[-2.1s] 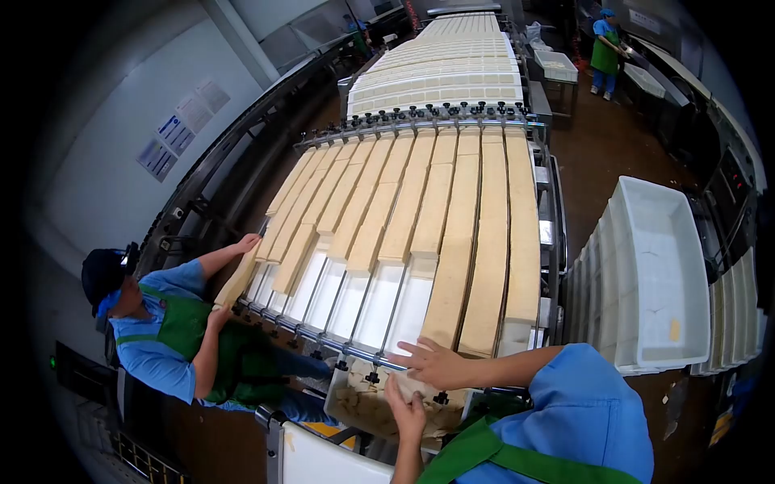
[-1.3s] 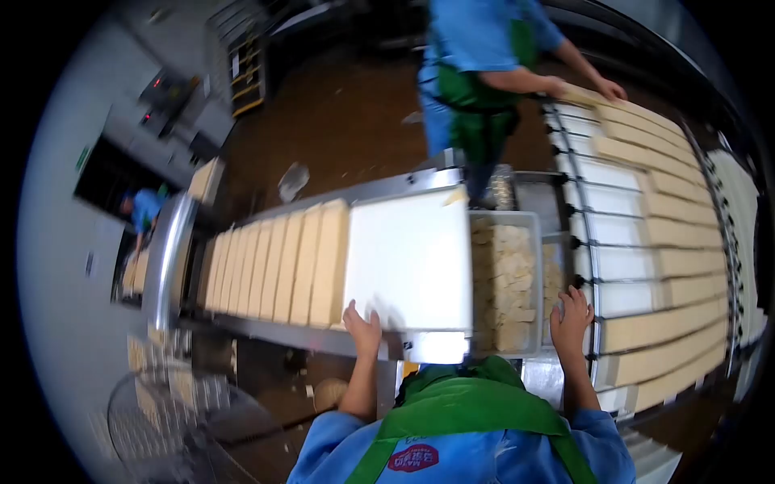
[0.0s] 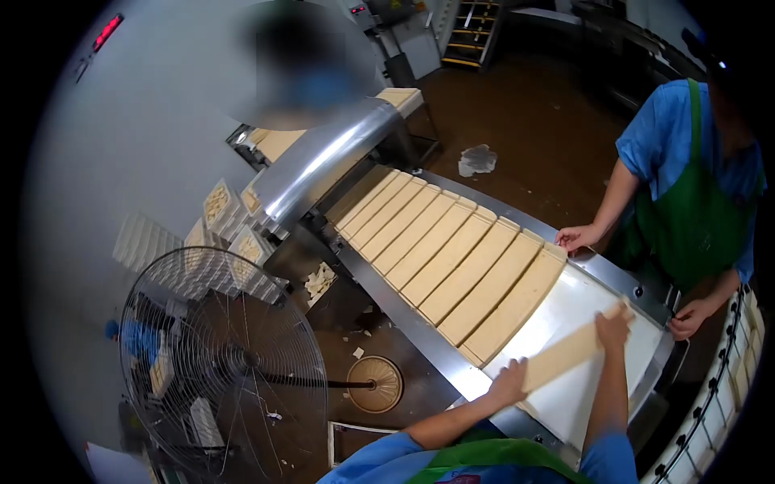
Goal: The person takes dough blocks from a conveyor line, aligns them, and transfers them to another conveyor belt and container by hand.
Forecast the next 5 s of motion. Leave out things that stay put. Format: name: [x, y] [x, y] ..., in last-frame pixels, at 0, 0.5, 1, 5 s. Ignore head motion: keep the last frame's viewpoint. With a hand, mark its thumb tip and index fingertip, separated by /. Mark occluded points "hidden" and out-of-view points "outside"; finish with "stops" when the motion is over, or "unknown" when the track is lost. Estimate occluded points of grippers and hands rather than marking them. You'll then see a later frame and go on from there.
long beige dough block: [569, 351] [633, 422] [657, 477] hidden
left hand: [525, 394]/[522, 357] [589, 426]/[607, 397] outside/[663, 462] unknown
right hand: [598, 315]/[625, 303] [672, 417]/[677, 419] [661, 470]/[669, 470] unknown

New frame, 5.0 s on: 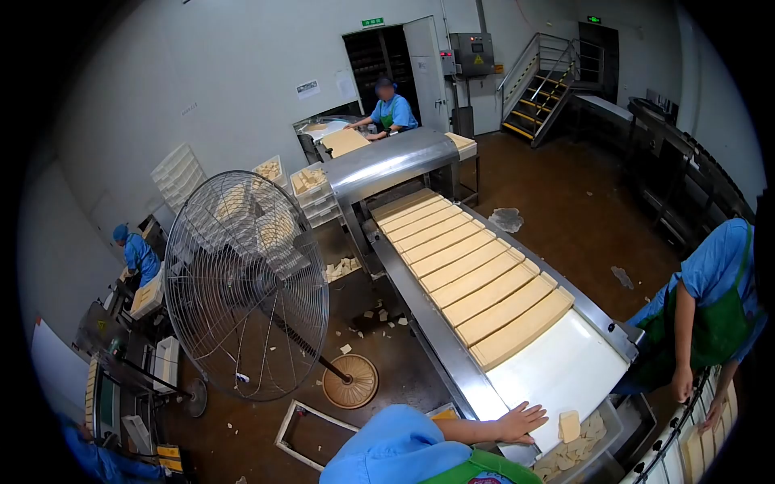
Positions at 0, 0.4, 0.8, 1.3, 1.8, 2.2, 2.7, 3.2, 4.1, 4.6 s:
long beige dough block: [506, 310] [506, 310] [506, 310] [506, 310] [506, 310] [506, 310] [513, 311] [513, 314] [547, 354] [594, 424]

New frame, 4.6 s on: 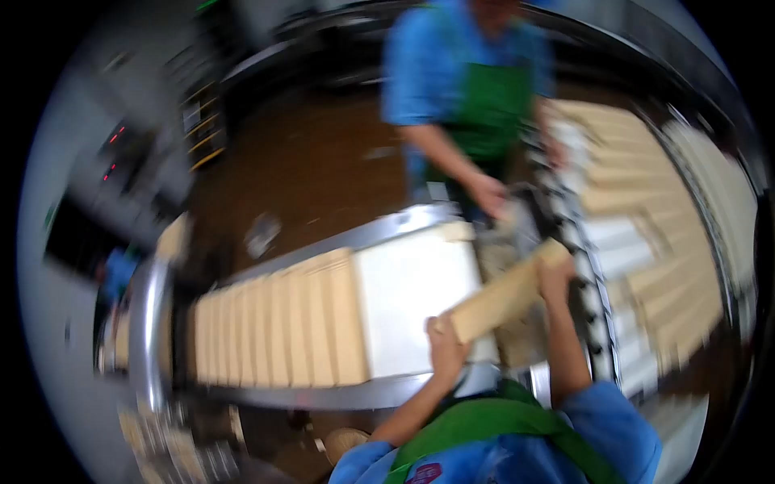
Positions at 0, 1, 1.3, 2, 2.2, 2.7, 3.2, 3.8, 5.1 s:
long beige dough block: [503, 296] [626, 252] [630, 250] [631, 251] [653, 242] stops
long beige dough block: [320, 324] [320, 324] [320, 324] [320, 324] [320, 324] [320, 324] [374, 310] [385, 314] [622, 238]
left hand: [467, 338]/[449, 311] [611, 268]/[612, 240] [617, 266]/[617, 239] [589, 279]/[595, 258] [561, 308]/[566, 296] [434, 356]/[423, 349] [396, 369]/[364, 362] [402, 361]/[369, 351] [581, 269]/[579, 236]
right hand: [538, 258]/[564, 250] [655, 233]/[655, 242] [660, 234]/[662, 240] [647, 239]/[655, 234] [628, 257]/[627, 250] [533, 315]/[529, 315] [405, 299]/[407, 276] [368, 268]/[374, 241] [631, 216]/[640, 221]

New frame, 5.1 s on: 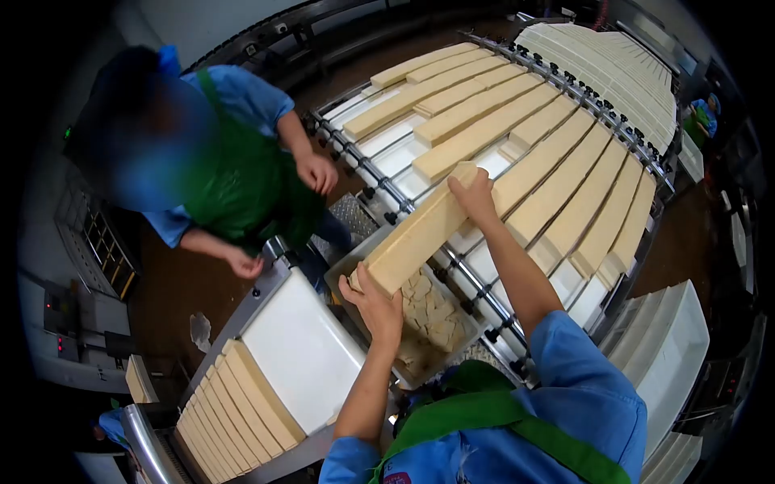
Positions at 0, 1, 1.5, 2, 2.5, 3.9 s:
long beige dough block: [419, 235] [500, 151] [488, 194] stops
left hand: [394, 289]/[362, 264] [427, 219]/[420, 193] [183, 445]/[174, 458] outside [316, 437]/[309, 431] [281, 459]/[267, 465]
right hand: [450, 180]/[476, 171] [455, 184]/[458, 161] [414, 271]/[404, 242] [410, 259]/[403, 235] [411, 256]/[406, 241] [337, 313]/[336, 288]

